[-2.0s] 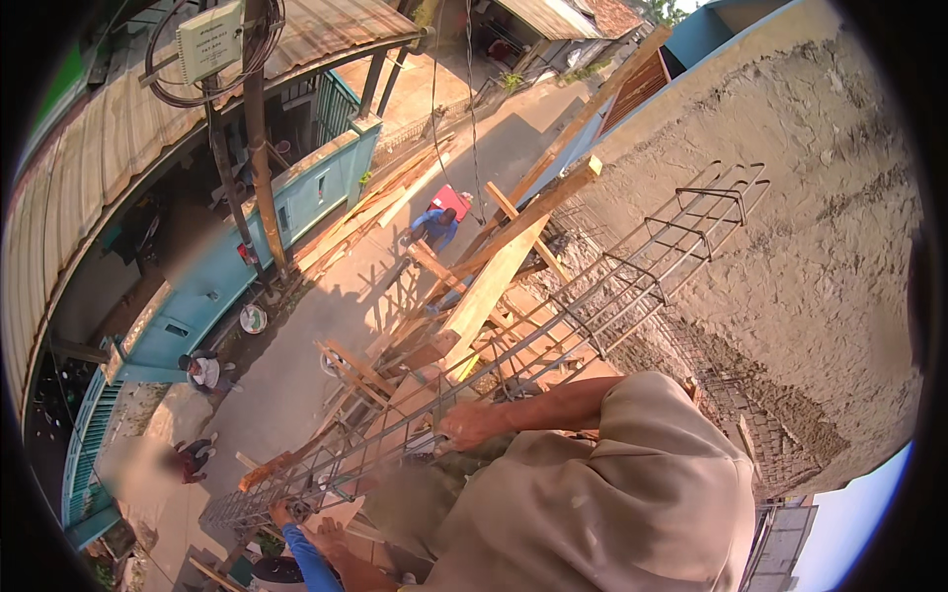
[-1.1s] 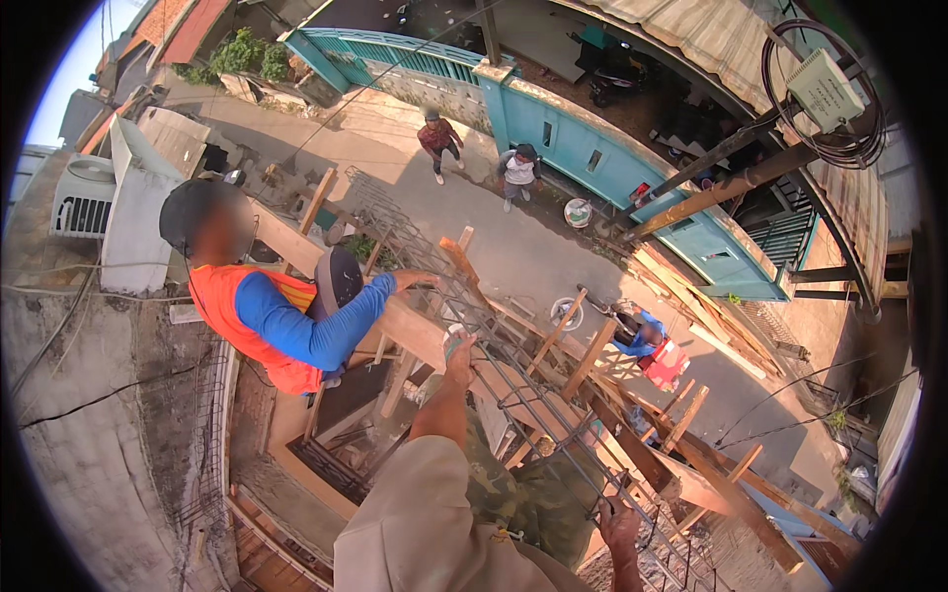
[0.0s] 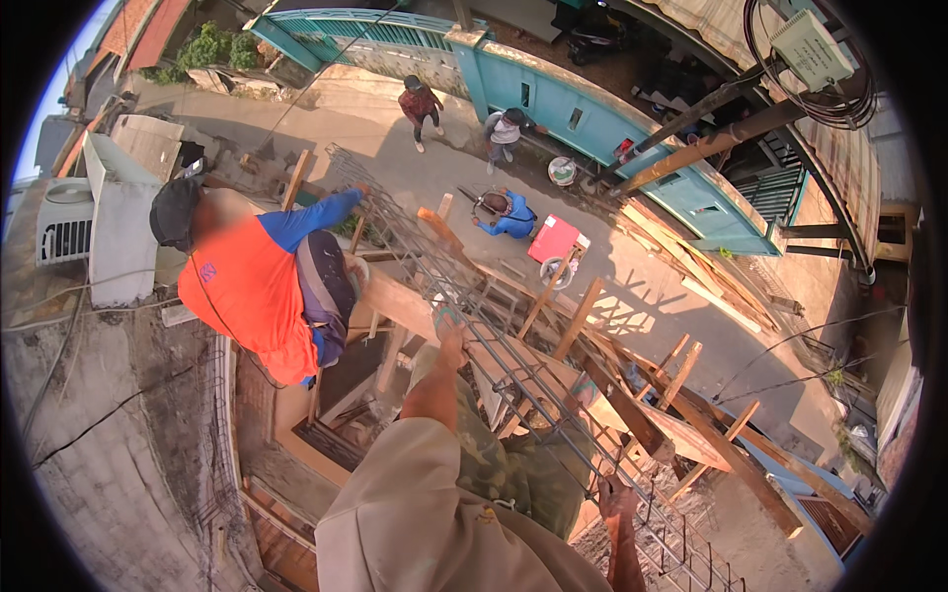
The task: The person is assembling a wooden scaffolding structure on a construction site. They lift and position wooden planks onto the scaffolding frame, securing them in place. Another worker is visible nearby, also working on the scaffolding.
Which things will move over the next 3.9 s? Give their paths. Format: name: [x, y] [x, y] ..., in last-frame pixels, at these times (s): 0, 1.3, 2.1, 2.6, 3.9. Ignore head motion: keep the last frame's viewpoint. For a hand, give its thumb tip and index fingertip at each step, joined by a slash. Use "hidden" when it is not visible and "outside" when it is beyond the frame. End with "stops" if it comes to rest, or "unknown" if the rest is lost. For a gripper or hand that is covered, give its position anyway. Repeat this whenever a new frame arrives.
long steel rebar cage: [467, 323] [577, 428] [568, 508] [556, 501] [499, 520]
left hand: [457, 319]/[463, 329] [461, 323]/[454, 344] [538, 479]/[545, 493] [532, 472]/[548, 475] [500, 458]/[515, 456]
right hand: [602, 479]/[605, 482] [653, 546]/[657, 544] [762, 570]/[774, 558] [777, 554]/[792, 543] [763, 590]/[775, 580]

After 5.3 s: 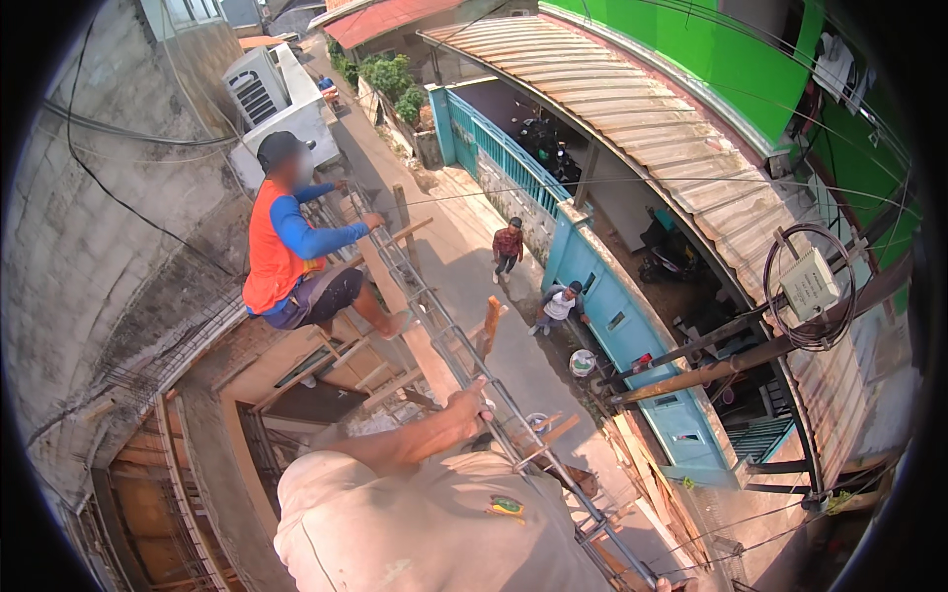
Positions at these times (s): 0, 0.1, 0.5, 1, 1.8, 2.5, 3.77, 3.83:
long steel rebar cage: [477, 373] [478, 374] [480, 371] [485, 373] [486, 396] [503, 406] [500, 414] [499, 413]
left hand: [479, 378]/[485, 386] [479, 376]/[485, 384] [485, 367]/[487, 377] [486, 371]/[490, 383] [496, 392]/[498, 404] [511, 410]/[506, 420] [509, 415]/[505, 426] [508, 417]/[503, 426]
right hand: [666, 581]/[674, 588] [666, 580]/[673, 588] [666, 580]/[675, 585] [667, 583]/[679, 586] [687, 591]/[704, 585] [698, 589]/[719, 586] [684, 583]/[704, 572] [681, 586]/[702, 575]

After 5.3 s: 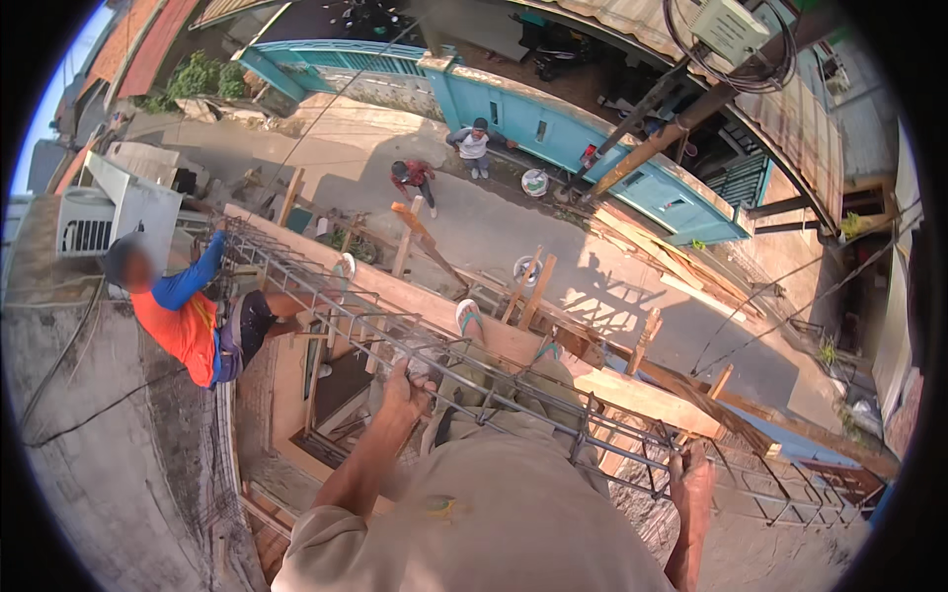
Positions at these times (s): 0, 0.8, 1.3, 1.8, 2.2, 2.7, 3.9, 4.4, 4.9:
long steel rebar cage: [422, 352] [512, 373] [440, 309] [515, 334] [582, 364] stops
left hand: [402, 356]/[410, 362] [415, 339]/[419, 350] [446, 344]/[454, 348] [443, 332]/[451, 338] [587, 337]/[579, 315] [613, 359]/[616, 338] [604, 364]/[604, 345] [599, 357]/[596, 336] [591, 352]/[592, 336]
right hand: [678, 457]/[685, 457] [625, 419]/[634, 417] [616, 395]/[622, 396] [602, 386]/[606, 392] [596, 387]/[597, 389] [586, 388]/[587, 388] [579, 374]/[581, 372] [573, 372]/[575, 370] [575, 370]/[576, 366]

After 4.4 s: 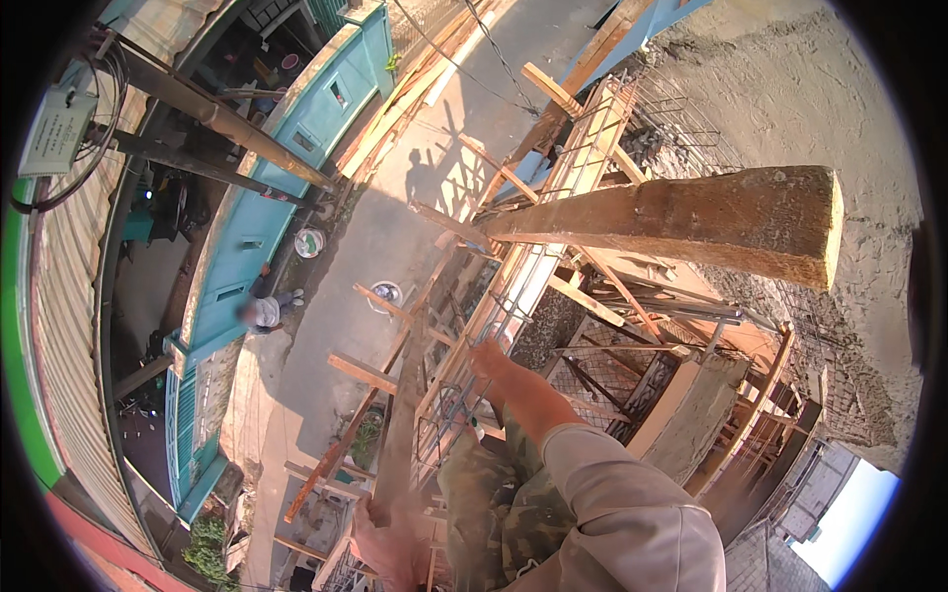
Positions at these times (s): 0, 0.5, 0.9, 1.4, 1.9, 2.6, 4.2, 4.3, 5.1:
long steel rebar cage: [456, 392] [450, 394] [473, 425] [473, 425] [473, 425] [473, 425] [497, 293] [499, 294] [513, 296]
left hand: [398, 503]/[369, 497] [391, 507]/[368, 502] [398, 496]/[373, 493] [399, 485]/[371, 480] [398, 488]/[368, 487] [397, 471]/[368, 473] [747, 226]/[671, 245] [743, 224]/[667, 244] [829, 225]/[777, 278]
right hand: [474, 368]/[474, 360] [471, 368]/[467, 361] [700, 254]/[681, 251] [742, 126]/[723, 107] [756, 156]/[730, 140] [760, 149]/[727, 129] [581, 184]/[574, 155] [582, 185]/[575, 155] [572, 158]/[562, 140]

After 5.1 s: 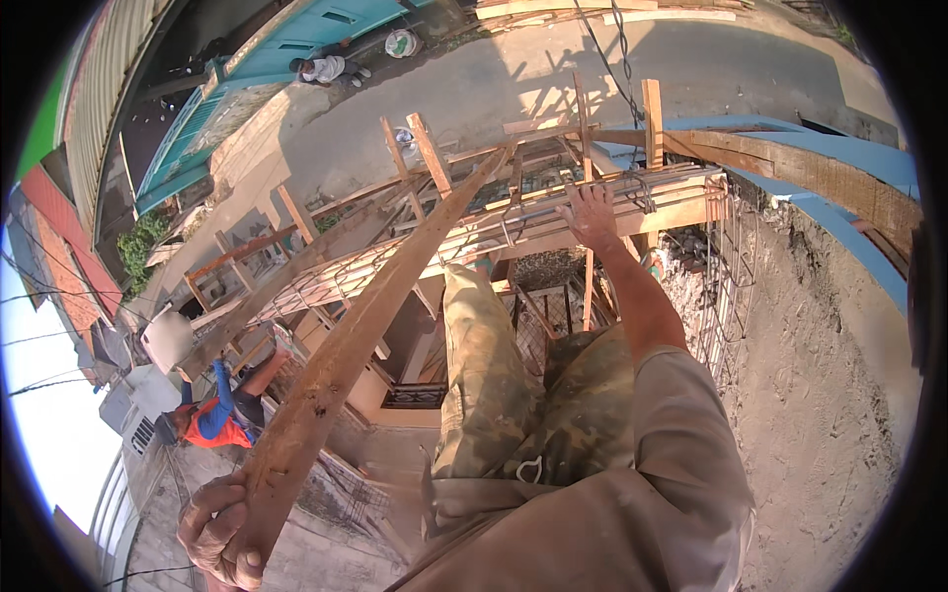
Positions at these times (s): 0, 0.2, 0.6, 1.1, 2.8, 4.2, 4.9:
long steel rebar cage: [444, 249] [433, 255] [428, 256] [422, 260] [490, 248] [497, 246] [460, 258]
left hand: [263, 560]/[239, 513] [201, 547]/[214, 516] [175, 532]/[196, 509] [187, 521]/[203, 509] [288, 482]/[246, 509] [675, 256]/[678, 227] [588, 250]/[544, 240]
right hand: [560, 211]/[570, 185] [559, 216]/[572, 198] [560, 212]/[570, 199] [563, 215]/[570, 195] [660, 269]/[671, 255] [718, 261]/[747, 250] [724, 256]/[750, 250]

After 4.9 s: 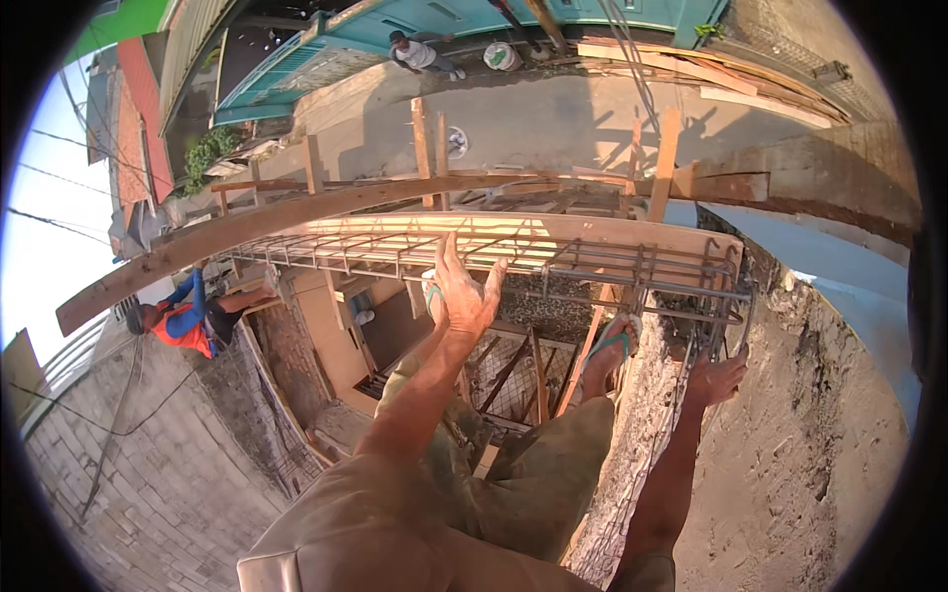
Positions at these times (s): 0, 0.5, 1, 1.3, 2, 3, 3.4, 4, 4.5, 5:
long steel rebar cage: [422, 252] [383, 261] [390, 256] [431, 255] [514, 258] [499, 248] [512, 246] [386, 253] [383, 253] [360, 253]
left hand: [504, 265]/[449, 234] [407, 263]/[419, 266] [399, 255]/[412, 260] [401, 260]/[412, 257] [509, 278]/[514, 250] [529, 279]/[530, 239] [532, 275]/[542, 238] [542, 283]/[555, 248] [550, 286]/[560, 249] [558, 284]/[570, 241]
right hand: [709, 346]/[746, 349] [727, 345]/[758, 351] [733, 351]/[765, 358] [722, 359]/[759, 365] [701, 356]/[746, 351] [683, 337]/[735, 320] [683, 316]/[701, 262] [728, 317]/[734, 263] [740, 315]/[746, 264] [706, 325]/[717, 250]

